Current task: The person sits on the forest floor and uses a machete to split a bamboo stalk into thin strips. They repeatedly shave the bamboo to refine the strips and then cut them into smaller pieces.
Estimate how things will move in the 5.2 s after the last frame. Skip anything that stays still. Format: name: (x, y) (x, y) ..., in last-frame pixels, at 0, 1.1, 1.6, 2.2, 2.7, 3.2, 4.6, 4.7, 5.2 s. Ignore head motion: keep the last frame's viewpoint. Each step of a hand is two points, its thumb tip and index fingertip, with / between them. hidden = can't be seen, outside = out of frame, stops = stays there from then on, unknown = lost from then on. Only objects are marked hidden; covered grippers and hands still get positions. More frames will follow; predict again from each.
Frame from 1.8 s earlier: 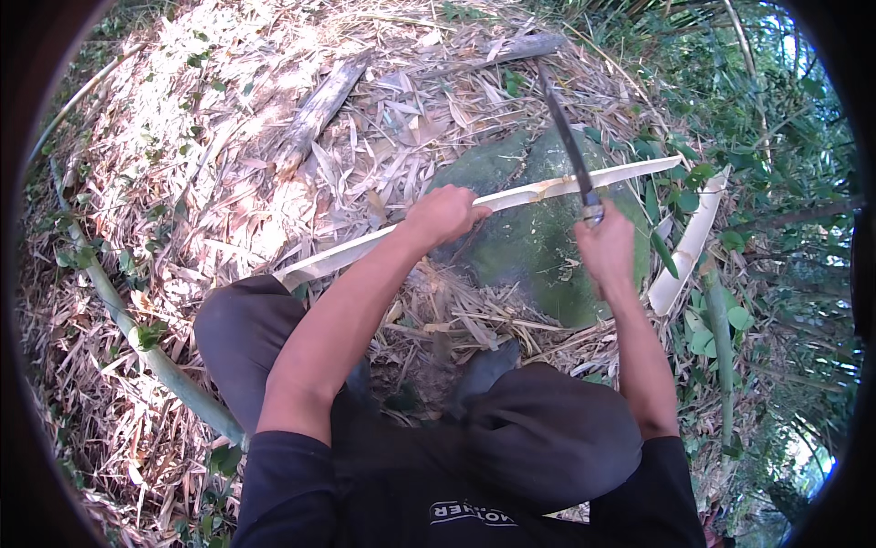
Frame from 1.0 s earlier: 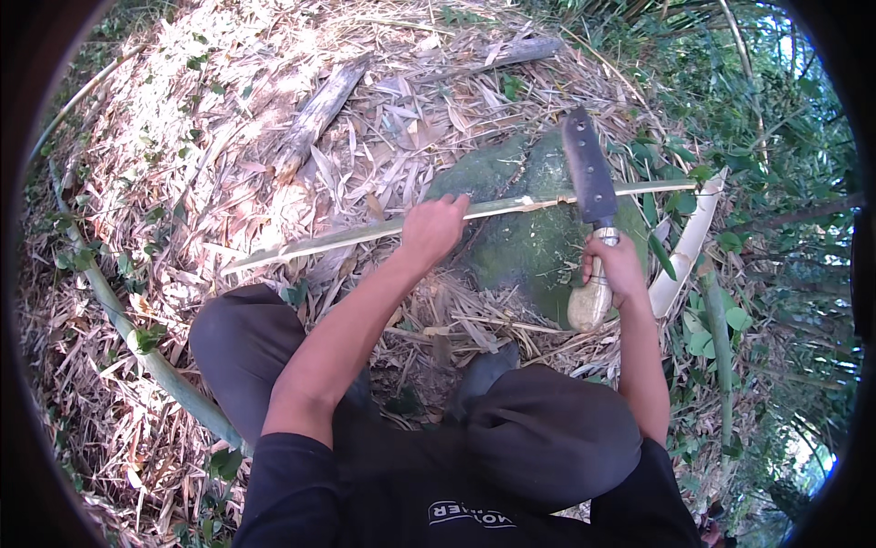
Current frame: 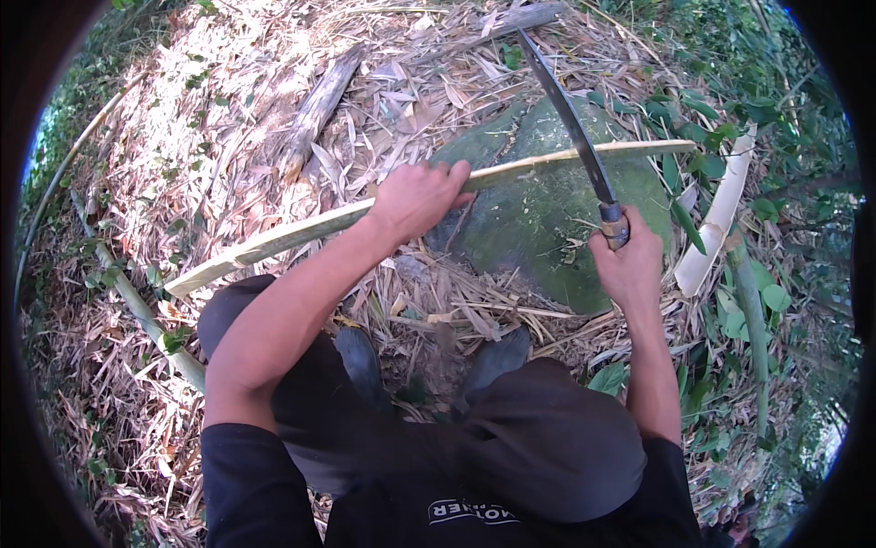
machete with wooden handle: (589, 158) (555, 147) (550, 163) (553, 168) (568, 158) (792, 146) (550, 160) (549, 159) (565, 163)
long bamboo strip: (438, 185) (421, 195) (416, 206) (430, 211) (434, 207) (431, 203) (436, 195) stops
left hand: (469, 198)/(449, 178) (480, 192)/(460, 172) (474, 205)/(457, 185) (463, 199)/(461, 189) (475, 204)/(462, 189) (467, 205)/(456, 189) (471, 200)/(446, 184) (471, 200)/(445, 186) (478, 189)/(445, 200)
right hand: (598, 232)/(610, 218) (592, 205)/(602, 198) (586, 226)/(598, 220) (576, 226)/(595, 216) (581, 233)/(592, 213) (752, 162)/(751, 153) (575, 229)/(585, 217) (574, 228)/(584, 216) (570, 224)/(578, 221)

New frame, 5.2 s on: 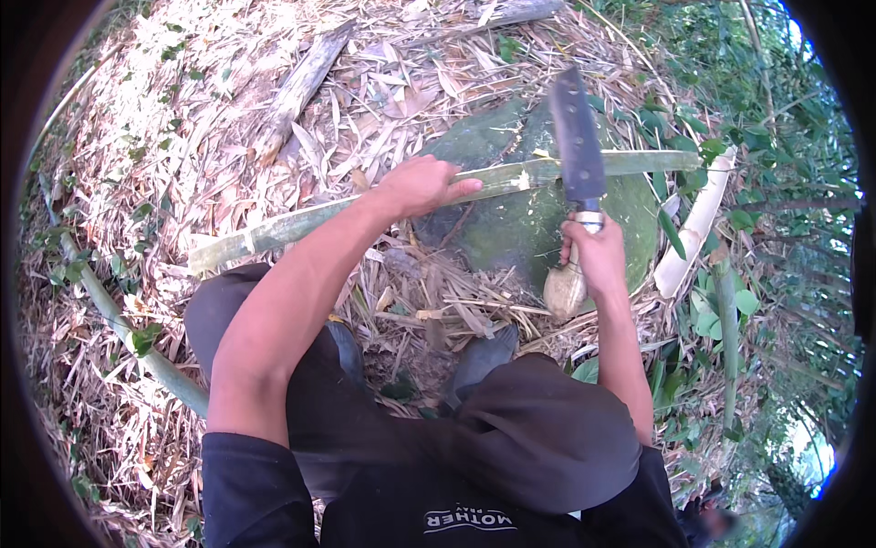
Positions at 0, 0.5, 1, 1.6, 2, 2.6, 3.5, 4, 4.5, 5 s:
machete with wooden handle: (583, 171) (585, 174) (569, 157) (566, 143) (550, 141) (612, 290) (592, 346) stops
long bamboo strip: (438, 189) (439, 190) (429, 171) (440, 195) (439, 196) (422, 170) (439, 165) (456, 149) (421, 100) (330, 97)
left hand: (484, 186)/(444, 193) (486, 179)/(438, 193) (486, 154)/(441, 172) (491, 164)/(445, 191) (493, 166)/(450, 190) (449, 154)/(410, 172) (434, 175)/(380, 155) (477, 150)/(416, 136) (435, 74)/(381, 106) (336, 83)/(315, 118)
right hand: (572, 228)/(578, 225) (580, 246)/(592, 236) (577, 230)/(591, 215) (587, 217)/(601, 200) (581, 195)/(590, 185) (589, 356)/(611, 350) (635, 199)/(660, 192) (637, 183)/(670, 195) (632, 117)/(654, 155) (702, 143)/(683, 145)

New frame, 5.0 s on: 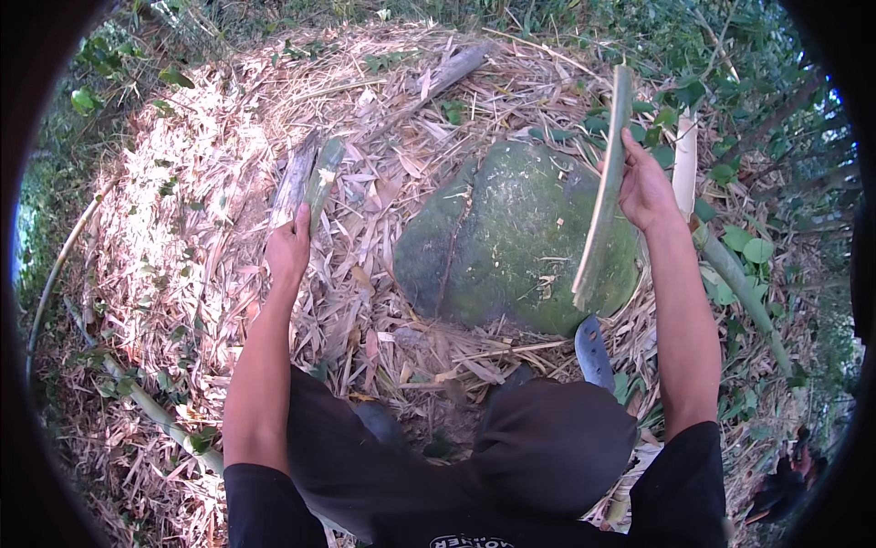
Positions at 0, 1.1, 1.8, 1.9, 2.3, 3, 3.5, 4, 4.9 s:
machete with wooden handle: (595, 362) (595, 362) (582, 384) (583, 381) (583, 385) (531, 171) (501, 180) (513, 167) (510, 181)
long bamboo strip: (312, 208) (315, 255) stops
short bamboo strip: (606, 189) (547, 217) (465, 236) (461, 242) (459, 237) (440, 231) (465, 232) (470, 231) (474, 230)
left hand: (305, 205)/(301, 236) (492, 243)/(492, 224) (425, 298)/(408, 266) (419, 297)/(408, 273) (421, 298)/(407, 291) (407, 271)/(389, 270) (435, 260)/(420, 258) (453, 249)/(439, 259) (466, 241)/(448, 254)
right hand: (625, 129)/(610, 142) (542, 244)/(556, 212) (585, 420)/(601, 401) (588, 420)/(598, 400) (594, 436)/(597, 419) (566, 244)/(578, 205) (545, 229)/(553, 202) (554, 221)/(565, 196) (558, 229)/(565, 201)

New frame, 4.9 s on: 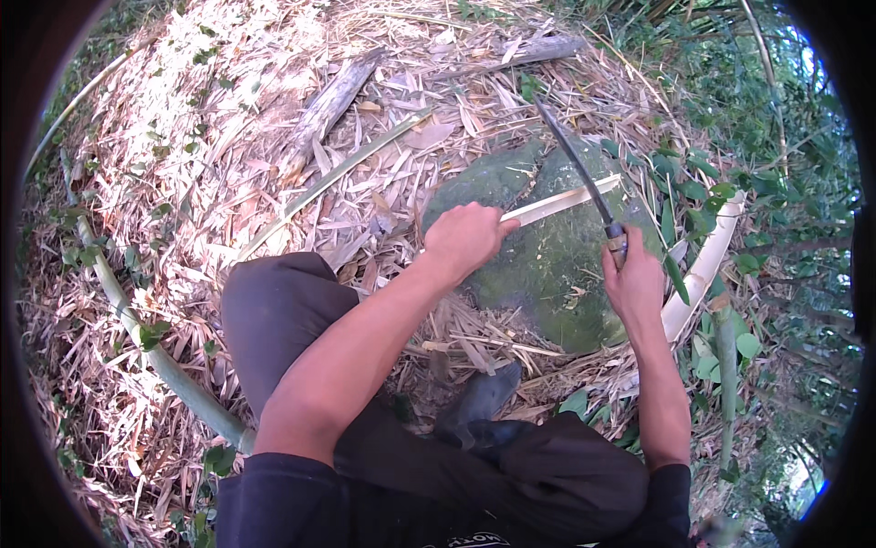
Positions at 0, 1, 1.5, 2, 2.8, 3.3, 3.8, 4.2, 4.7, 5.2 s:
machete with wooden handle: (590, 185) (585, 192) (590, 187) (604, 202) (632, 200) (739, 207) (637, 204) (619, 177) (600, 197) (789, 197)
left hand: (517, 222)/(489, 227) (521, 240)/(506, 240) (515, 224)/(496, 216) (506, 225)/(486, 220) (498, 223)/(477, 217) stops
right hand: (608, 250)/(624, 226) (600, 261)/(614, 241) (593, 259)/(608, 246) (590, 256)/(601, 243) (608, 261)/(612, 248) (652, 255)/(662, 243) (621, 261)/(626, 248) (617, 248)/(636, 234) (595, 257)/(598, 245) (701, 228)/(713, 218)

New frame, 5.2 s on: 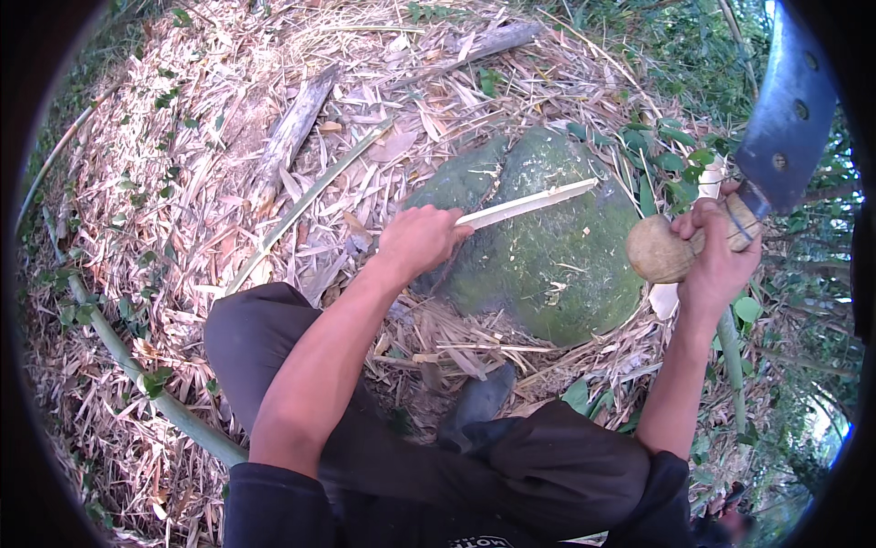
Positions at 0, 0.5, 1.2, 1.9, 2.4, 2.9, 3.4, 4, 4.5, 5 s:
machete with wooden handle: (773, 164) (604, 192) (580, 188) (557, 180) (622, 166) (564, 185) (578, 198) (576, 182) (564, 184) (567, 180)
left hand: (471, 227)/(452, 225) (470, 224)/(451, 221) (470, 220)/(452, 215) (474, 223)/(454, 219) (477, 227)/(460, 222) (480, 222)/(463, 218) (450, 220)/(441, 200) (480, 221)/(456, 201) (478, 236)/(454, 223) (471, 239)/(457, 230)
right hand: (681, 207)/(694, 194) (601, 233)/(597, 222) (576, 244)/(575, 234) (565, 245)/(576, 229) (613, 249)/(622, 236) (572, 246)/(583, 233) (577, 261)/(578, 249) (583, 258)/(595, 240) stops

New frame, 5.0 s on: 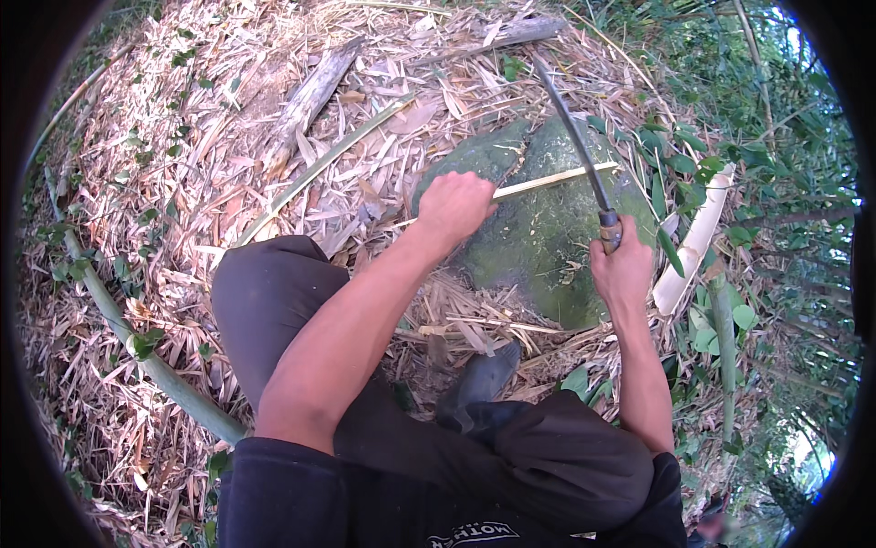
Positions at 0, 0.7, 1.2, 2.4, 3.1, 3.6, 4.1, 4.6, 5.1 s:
machete with wooden handle: (587, 164) (584, 166) (585, 169) (578, 167) (580, 184) (764, 199) (610, 181) (577, 174) (593, 181)
short bamboo strip: (506, 190) (518, 192) (512, 193) (504, 189) (509, 193) (505, 191) (509, 193) (508, 194) (507, 215)
left hand: (489, 212)/(475, 203) (499, 215)/(487, 205) (514, 210)/(484, 206) (502, 204)/(473, 202) (494, 212)/(464, 206) (489, 209)/(457, 205) (495, 212)/(463, 206) (492, 215)/(464, 207) (508, 232)/(478, 245)
right hand: (598, 240)/(611, 222) (597, 228)/(610, 215) (600, 232)/(610, 218) (583, 234)/(595, 222) (591, 250)/(605, 224) (699, 210)/(701, 205) (600, 237)/(605, 229) (582, 236)/(594, 221) (580, 242)/(584, 233)

